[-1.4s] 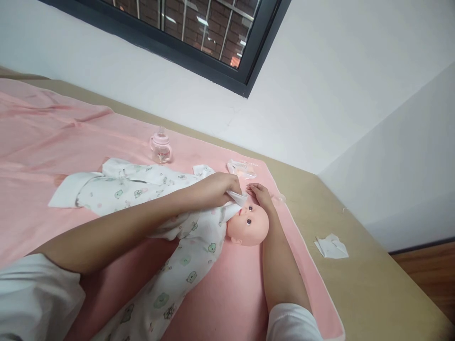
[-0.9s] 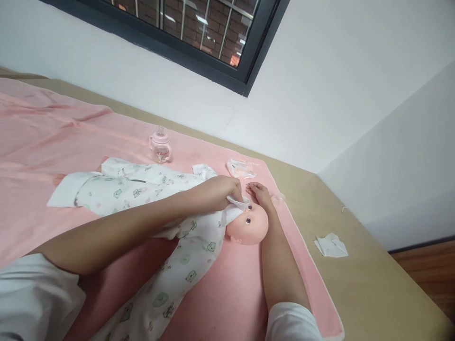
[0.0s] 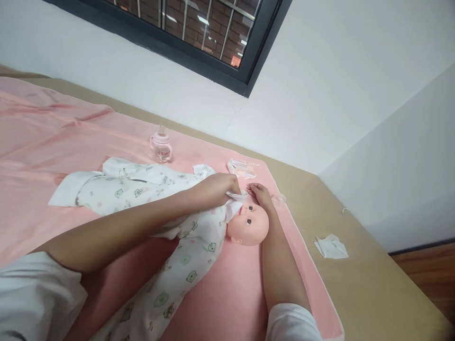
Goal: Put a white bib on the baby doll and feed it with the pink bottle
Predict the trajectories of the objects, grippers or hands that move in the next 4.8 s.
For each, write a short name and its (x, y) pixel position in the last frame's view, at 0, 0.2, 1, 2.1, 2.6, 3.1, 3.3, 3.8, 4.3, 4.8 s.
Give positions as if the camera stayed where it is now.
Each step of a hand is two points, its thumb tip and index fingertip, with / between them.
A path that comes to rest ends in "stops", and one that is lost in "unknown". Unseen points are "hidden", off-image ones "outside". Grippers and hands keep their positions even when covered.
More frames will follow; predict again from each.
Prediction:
left hand: (225, 196)/(232, 205) (225, 194)/(229, 201) (230, 205)/(227, 205) (223, 202)/(222, 200) unknown

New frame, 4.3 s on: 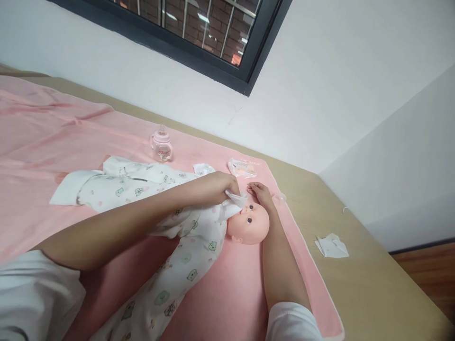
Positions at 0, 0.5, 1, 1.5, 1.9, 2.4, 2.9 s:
white tissue: (235, 202) (236, 207) (237, 206) (237, 201) (237, 198) (229, 178) (227, 164)
left hand: (221, 198)/(230, 205) (218, 201)/(230, 211) (219, 199)/(227, 208) (219, 197)/(225, 201) (218, 194)/(223, 199) (228, 174)/(236, 178) (223, 163)/(228, 171)
right hand: (249, 184)/(249, 184) (250, 184)/(249, 183) (250, 185)/(249, 183) (250, 184)/(249, 184) (250, 185)/(249, 184) (251, 179)/(251, 180) (229, 171)/(231, 150)

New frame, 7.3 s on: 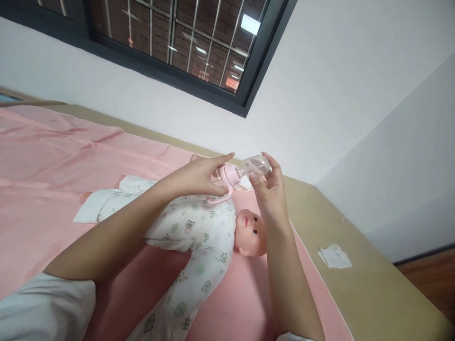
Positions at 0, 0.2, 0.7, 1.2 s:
pink baby bottle with handles: (223, 179) (223, 182) (226, 186) (229, 189)
clear bottle cap: (258, 167) (246, 168) (240, 163) (243, 166)
left hand: (223, 189)/(233, 154) (227, 191)/(236, 146) (234, 194)/(236, 142) (232, 200)/(243, 152)
right hand: (251, 172)/(263, 150) (245, 177)/(251, 148) (223, 197)/(250, 148) (222, 205)/(249, 151)

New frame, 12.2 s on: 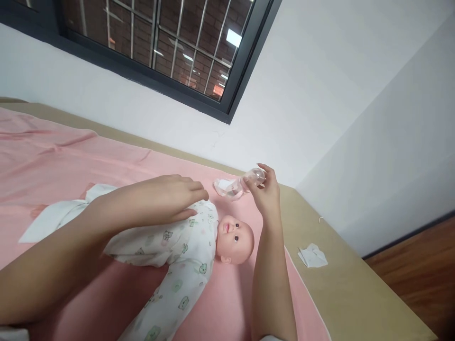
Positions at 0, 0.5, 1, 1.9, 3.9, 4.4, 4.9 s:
pink baby bottle with handles: hidden (203, 194) (199, 196) (200, 193) (162, 165) (155, 169) (152, 168)
clear bottle cap: (255, 178) (226, 180) (221, 183) (225, 184) (170, 155) (160, 158) (152, 155)
left hand: (194, 207)/(205, 200) (199, 203)/(214, 164) (190, 199)/(211, 186) (195, 196)/(214, 188) (166, 160)/(159, 153) (156, 152)/(151, 158) (147, 157)/(146, 159)
right hand: (246, 177)/(256, 165) (210, 187)/(222, 162) (206, 189)/(218, 167) (210, 193)/(224, 171) (253, 201)/(253, 200) stops

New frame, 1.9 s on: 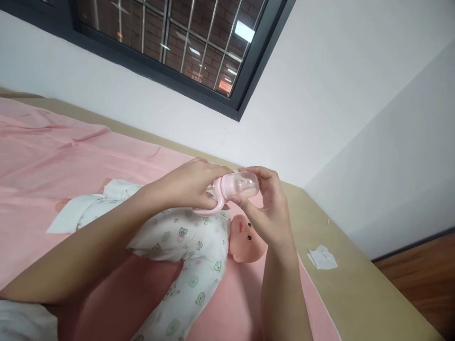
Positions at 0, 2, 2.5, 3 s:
pink baby bottle with handles: (215, 192) (174, 162) (168, 166) (164, 165)
clear bottle cap: (245, 185) (182, 152) (172, 155) (165, 152)
left hand: (212, 196)/(230, 187) (179, 157)/(172, 150) (168, 149)/(163, 155) (160, 153)/(158, 155)
right hand: (230, 194)/(245, 171) (262, 201)/(262, 200) stops

